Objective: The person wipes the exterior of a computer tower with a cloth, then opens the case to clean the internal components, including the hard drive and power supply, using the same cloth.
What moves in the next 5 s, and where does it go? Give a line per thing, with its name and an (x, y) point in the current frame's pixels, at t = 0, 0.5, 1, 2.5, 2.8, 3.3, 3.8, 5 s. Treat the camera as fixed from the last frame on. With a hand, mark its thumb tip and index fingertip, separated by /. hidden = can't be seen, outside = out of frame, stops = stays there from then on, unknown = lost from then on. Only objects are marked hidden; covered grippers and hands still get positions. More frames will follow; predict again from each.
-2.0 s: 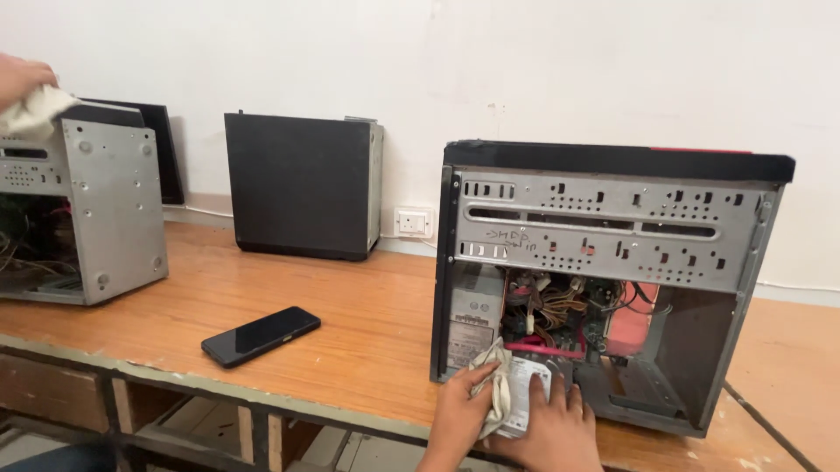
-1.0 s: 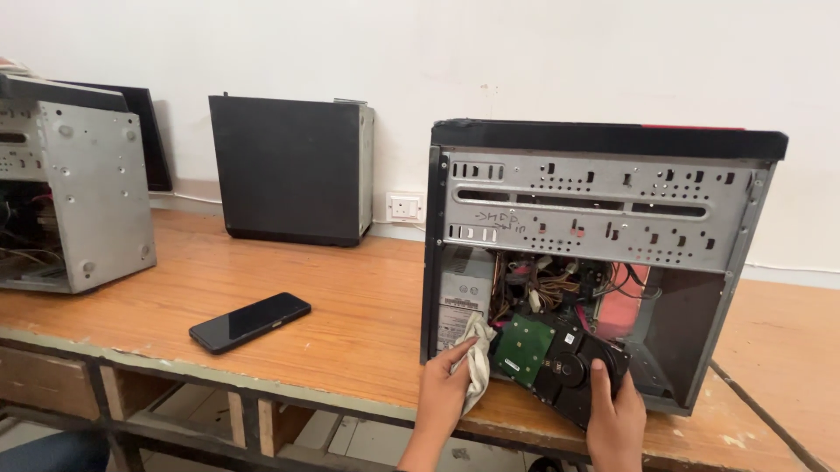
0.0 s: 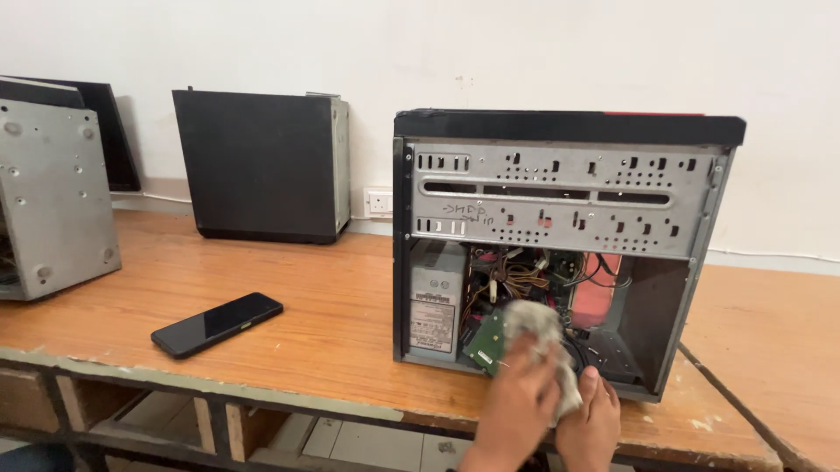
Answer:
off-white cleaning cloth: (542, 341) (546, 329) (519, 322) (499, 361) (536, 344) (539, 339) (536, 349) (531, 381)
hard drive with green circuit board: (522, 354) (526, 353) (556, 364) (540, 358) (531, 349) (539, 347) (529, 352) (538, 354)
left hand: (550, 382)/(554, 349) (556, 373)/(561, 336) (533, 348)/(529, 312) (498, 385)/(498, 347) (546, 396)/(552, 360) (542, 389)/(548, 352) (543, 401)/(549, 365) (517, 415)/(531, 379)

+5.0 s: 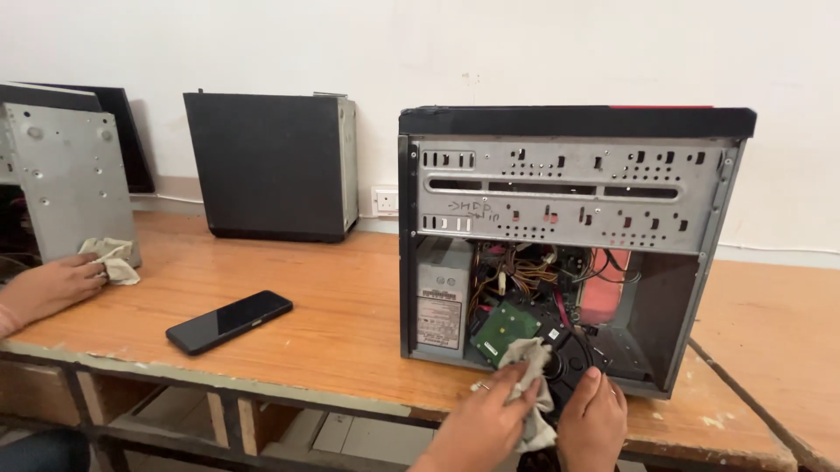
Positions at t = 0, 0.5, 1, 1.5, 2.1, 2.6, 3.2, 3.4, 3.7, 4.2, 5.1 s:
off-white cleaning cloth: (532, 380) (554, 367) (559, 335) (543, 330) (558, 323) (543, 322) (528, 336) (531, 355) (505, 346) (510, 344) (520, 368)
left hand: (517, 414)/(531, 378) (545, 412)/(554, 387) (562, 387)/(570, 351) (546, 379)/(552, 341) (571, 368)/(571, 338) (541, 360)/(549, 336) (528, 382)/(541, 355) (514, 405)/(532, 376) (508, 391)/(513, 357) (524, 399)/(530, 367) (524, 405)/(520, 381)

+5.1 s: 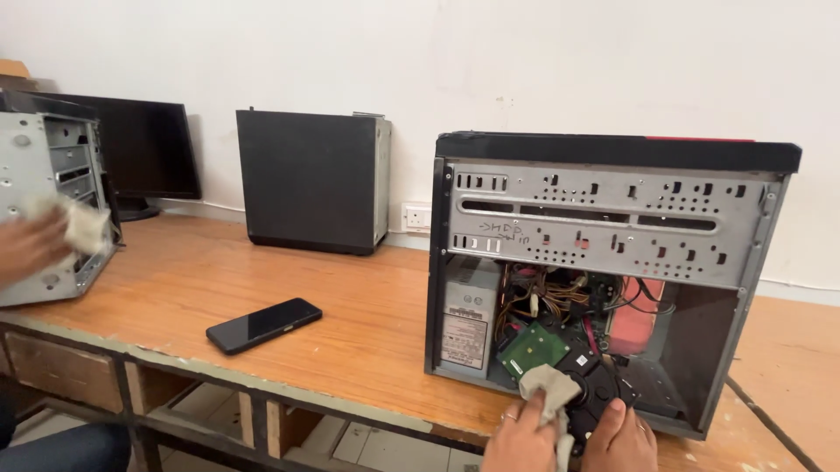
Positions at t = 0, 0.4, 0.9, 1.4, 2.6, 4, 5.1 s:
off-white cleaning cloth: (551, 396) (558, 420) (555, 414) (571, 364) (528, 360) (556, 366) (576, 371)
left hand: (554, 435)/(550, 409) (555, 462)/(559, 440) (553, 462)/(555, 441) (560, 412)/(570, 378) (526, 388)/(526, 340) (546, 397)/(561, 364) (553, 414)/(569, 382)

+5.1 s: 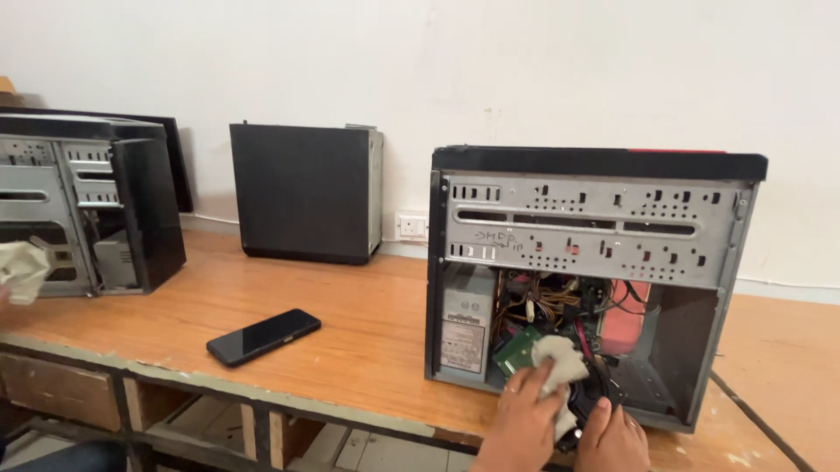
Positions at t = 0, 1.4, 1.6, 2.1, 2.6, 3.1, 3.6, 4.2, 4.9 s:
off-white cleaning cloth: (559, 370) (540, 357) (572, 378) (549, 373) (546, 380) (575, 377) (571, 374) (567, 393) (521, 382)
hard drive with green circuit board: (556, 379) (556, 379) (553, 362) (550, 369) (545, 370) (536, 371) (539, 373) (546, 372) (545, 385)
left hand: (538, 411)/(553, 380) (535, 412)/(544, 368) (550, 427)/(569, 394) (530, 426)/(546, 390) (530, 438)/(545, 399) (569, 411)/(572, 398) (550, 404)/(567, 386) (542, 427)/(562, 407) (513, 424)/(531, 393)
right hand: (604, 402)/(606, 410) (594, 399)/(597, 405) (592, 391)/(597, 392) (593, 394)/(595, 400) (585, 404)/(593, 409) (581, 405)/(585, 404) (585, 405)/(584, 412) (589, 401)/(595, 404) (586, 407)/(587, 418)

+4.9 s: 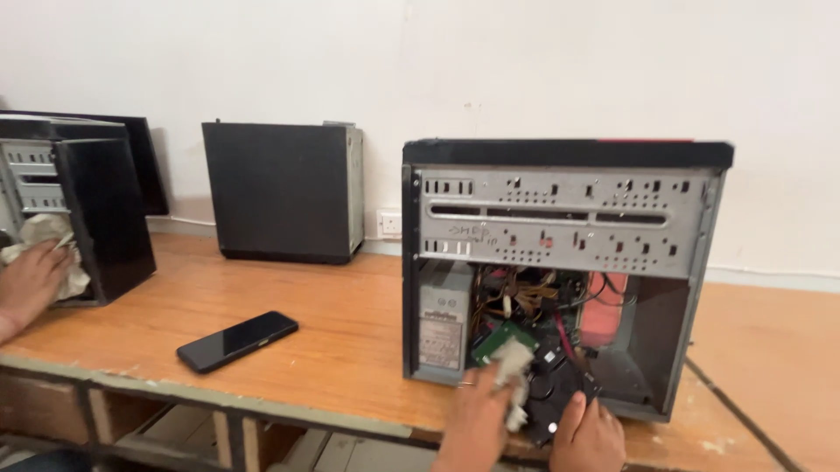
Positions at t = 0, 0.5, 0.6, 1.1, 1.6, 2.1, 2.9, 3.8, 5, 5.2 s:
off-white cleaning cloth: (513, 374) (535, 387) (504, 370) (509, 369) (526, 375) (515, 384) (517, 386) hidden (551, 419) (569, 416)
hard drive with green circuit board: (538, 375) (537, 374) (539, 379) (537, 377) (541, 372) (540, 373) (547, 359) (557, 366) stops
left hand: (506, 417)/(524, 384) (532, 425)/(544, 399) (513, 417)/(515, 375) (506, 416)/(521, 376) (515, 416)/(535, 381) (506, 402)/(522, 369) (498, 388)/(498, 354) (557, 399)/(555, 389) (529, 398)/(544, 374) (542, 391)/(554, 371)
right hand: (579, 396)/(581, 406) (580, 400)/(586, 400) (581, 403)/(585, 401) (580, 396)/(587, 403) (586, 391)/(588, 401) (585, 393)/(588, 405) (589, 387)/(600, 361) (580, 403)/(593, 364) (595, 414)/(625, 380) (562, 419)/(571, 392)

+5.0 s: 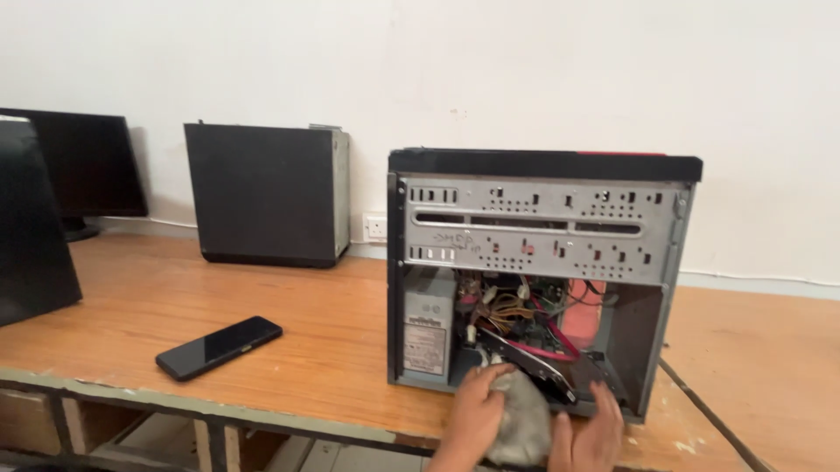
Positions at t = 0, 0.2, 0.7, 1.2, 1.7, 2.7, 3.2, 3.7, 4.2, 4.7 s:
off-white cleaning cloth: (517, 417) (533, 414) (495, 259) (531, 264) (576, 234) (535, 256) (602, 227) (460, 230) (637, 236) (496, 257)
left hand: (497, 397)/(511, 373) (508, 390)/(520, 371) (418, 375)/(409, 342) (432, 398)/(406, 369) (426, 395)/(399, 341) (417, 391)/(400, 346) (416, 395)/(399, 348) (416, 393)/(402, 343) stops
right hand: (557, 412)/(586, 379) (527, 417)/(535, 390) (524, 305)/(474, 255) (536, 297)/(527, 254) (579, 259)/(578, 207) (519, 284)/(512, 225) (580, 256)/(578, 214) (462, 260)/(451, 229) (592, 270)/(625, 220) (482, 298)/(472, 247)

